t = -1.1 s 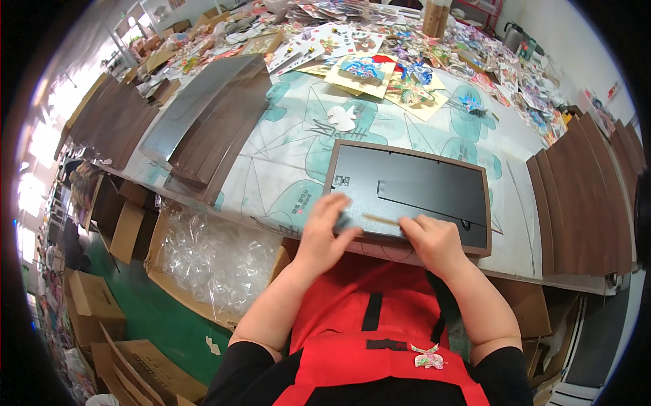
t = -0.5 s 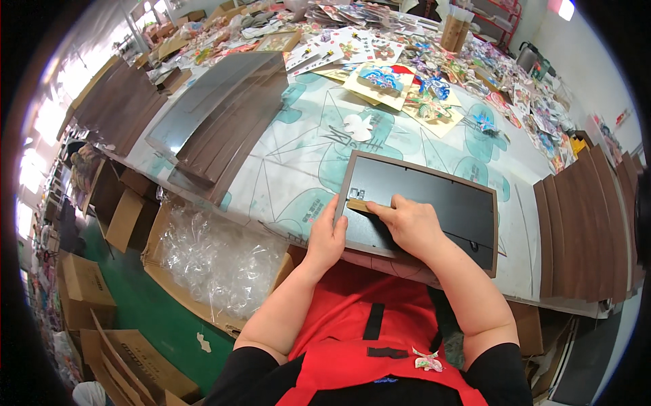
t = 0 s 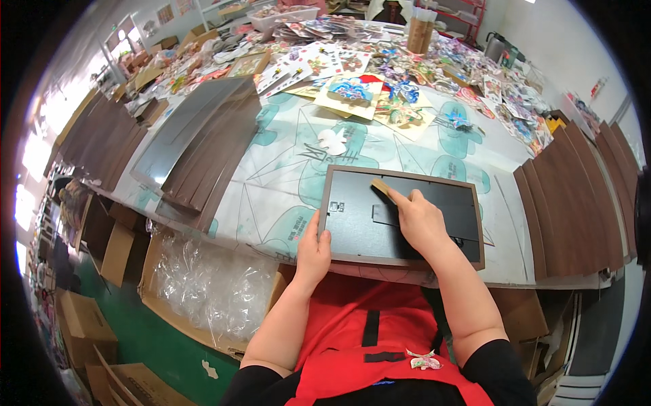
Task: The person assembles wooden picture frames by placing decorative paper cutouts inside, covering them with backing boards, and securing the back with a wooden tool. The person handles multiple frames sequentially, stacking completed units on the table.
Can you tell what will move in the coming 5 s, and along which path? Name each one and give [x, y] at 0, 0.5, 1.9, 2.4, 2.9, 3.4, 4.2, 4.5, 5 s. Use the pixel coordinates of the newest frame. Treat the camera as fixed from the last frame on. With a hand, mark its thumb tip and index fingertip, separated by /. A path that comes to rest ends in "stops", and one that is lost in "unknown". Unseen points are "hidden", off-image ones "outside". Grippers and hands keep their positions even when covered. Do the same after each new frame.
brown wooden picture frame with black backing: [403, 216] [404, 219] [398, 215] [396, 216] [398, 216] [387, 215] [361, 209] stops
flat wooden stick tool: [387, 191] [391, 193] [457, 189] [441, 258] [437, 270] [481, 253] [402, 262] [399, 264] [407, 275]
left hand: [326, 233]/[319, 210] [325, 235]/[320, 212] [321, 231]/[315, 210] [415, 272]/[422, 242] [419, 272]/[420, 258] [387, 258]/[375, 258] [388, 286]/[389, 258] [389, 285]/[388, 264] [388, 287]/[386, 276]
right hand: [401, 208]/[390, 190] [401, 219]/[394, 194] [463, 205]/[456, 196] [452, 258]/[458, 263] [449, 276]/[454, 275] [481, 262]/[479, 254] [405, 261]/[418, 262] [403, 263]/[418, 262] [427, 272]/[428, 271]

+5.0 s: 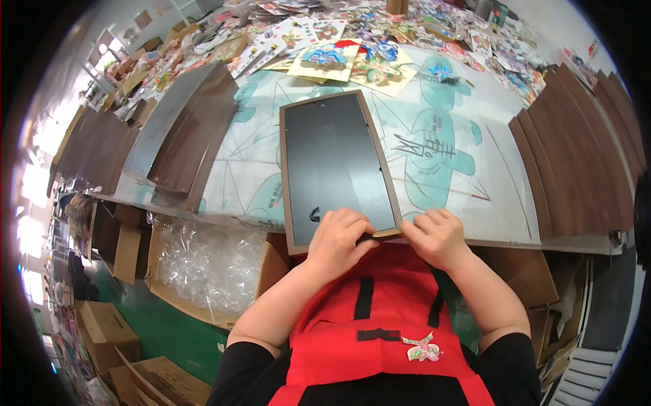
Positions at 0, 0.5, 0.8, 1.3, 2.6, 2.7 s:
brown wooden picture frame with black backing: [337, 167] [351, 173] [368, 183] stops
flat wooden stick tool: [393, 232] [495, 200] stops
left hand: [372, 246]/[368, 234] [309, 205]/[303, 189] [324, 214]/[316, 196] [318, 149]/[305, 140] [340, 111]/[335, 101] [337, 113]/[330, 100]
right hand: [414, 228]/[414, 226] [427, 185]/[432, 181] [413, 188]/[426, 193] [411, 163]/[420, 159] [403, 146]/[410, 151] [403, 146]/[411, 151]

